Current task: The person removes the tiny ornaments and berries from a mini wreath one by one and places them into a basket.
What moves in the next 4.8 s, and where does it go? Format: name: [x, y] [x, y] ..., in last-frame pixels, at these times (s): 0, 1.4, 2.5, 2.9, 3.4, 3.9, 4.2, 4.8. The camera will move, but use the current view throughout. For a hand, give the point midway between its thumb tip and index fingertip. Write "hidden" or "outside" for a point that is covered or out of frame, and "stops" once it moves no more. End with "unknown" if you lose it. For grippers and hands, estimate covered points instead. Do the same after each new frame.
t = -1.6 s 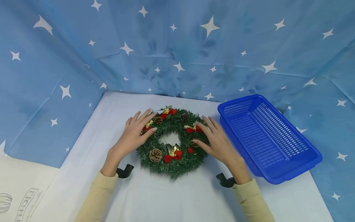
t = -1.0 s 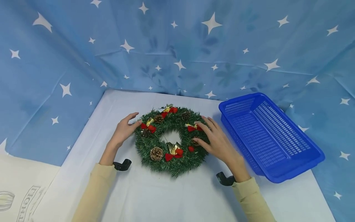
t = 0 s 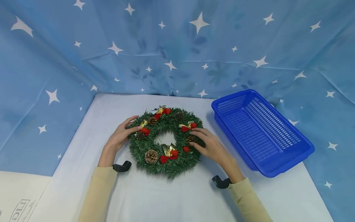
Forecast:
small brown pine cone: [191, 139] [194, 137] [210, 122] [218, 116] [228, 109] [227, 111] [225, 113] [224, 112]
right hand: [193, 139] [196, 137] [212, 124] [220, 117] [230, 110] [229, 111] [228, 113] [224, 114]

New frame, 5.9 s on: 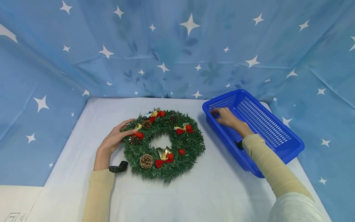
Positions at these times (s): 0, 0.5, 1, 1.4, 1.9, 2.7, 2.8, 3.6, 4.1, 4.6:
small brown pine cone: [174, 119] [174, 119] [174, 119] [174, 119] [174, 119] [174, 119] [174, 119] [175, 117] [176, 116] [182, 112]
right hand: [215, 116] [216, 114] [214, 108] [206, 106] [194, 108] [179, 115] [178, 117] [177, 118] [179, 114] [186, 110]

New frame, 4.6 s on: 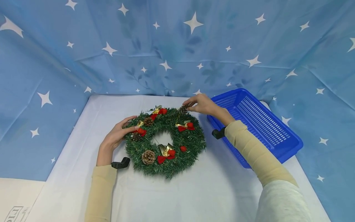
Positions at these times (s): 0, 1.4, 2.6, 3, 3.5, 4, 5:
small brown pine cone: [184, 110] [204, 105] [221, 106] [224, 107] [228, 108] [231, 110] [218, 115]
right hand: [188, 107] [209, 102] [227, 103] [229, 105] [233, 106] [236, 108] [222, 112]

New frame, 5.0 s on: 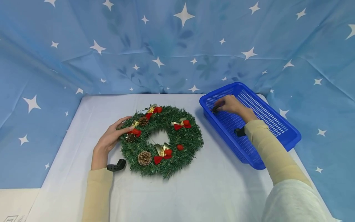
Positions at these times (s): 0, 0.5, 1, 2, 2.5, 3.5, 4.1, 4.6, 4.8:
right hand: [219, 107] [219, 106] [218, 107] [221, 102] [219, 100] [202, 98] [189, 102] [181, 105] [178, 106]

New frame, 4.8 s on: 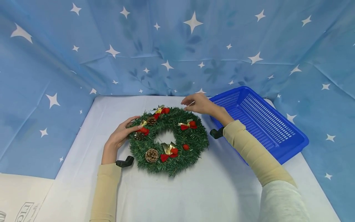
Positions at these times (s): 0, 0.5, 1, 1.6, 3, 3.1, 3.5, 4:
small brown pine cone: [151, 121] [151, 121] [151, 121] [151, 121] [151, 119] [152, 118] [158, 113] [162, 110]
right hand: [185, 107] [176, 110] [169, 113] [161, 116] [151, 122] [151, 121] [156, 116] [162, 113]

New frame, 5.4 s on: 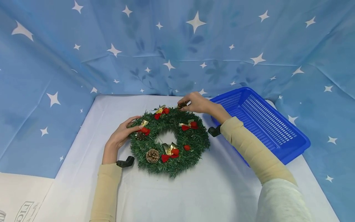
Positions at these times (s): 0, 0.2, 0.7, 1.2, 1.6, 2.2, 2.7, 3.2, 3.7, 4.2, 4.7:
small brown pine cone: [181, 105] [185, 105] [197, 104] [205, 104] [211, 104] [216, 104] [222, 106] [225, 110] [227, 114] [227, 118] [227, 120]
right hand: [182, 107] [186, 107] [198, 105] [206, 105] [212, 104] [218, 105] [224, 106] [227, 110] [228, 115] [227, 119] [228, 122]

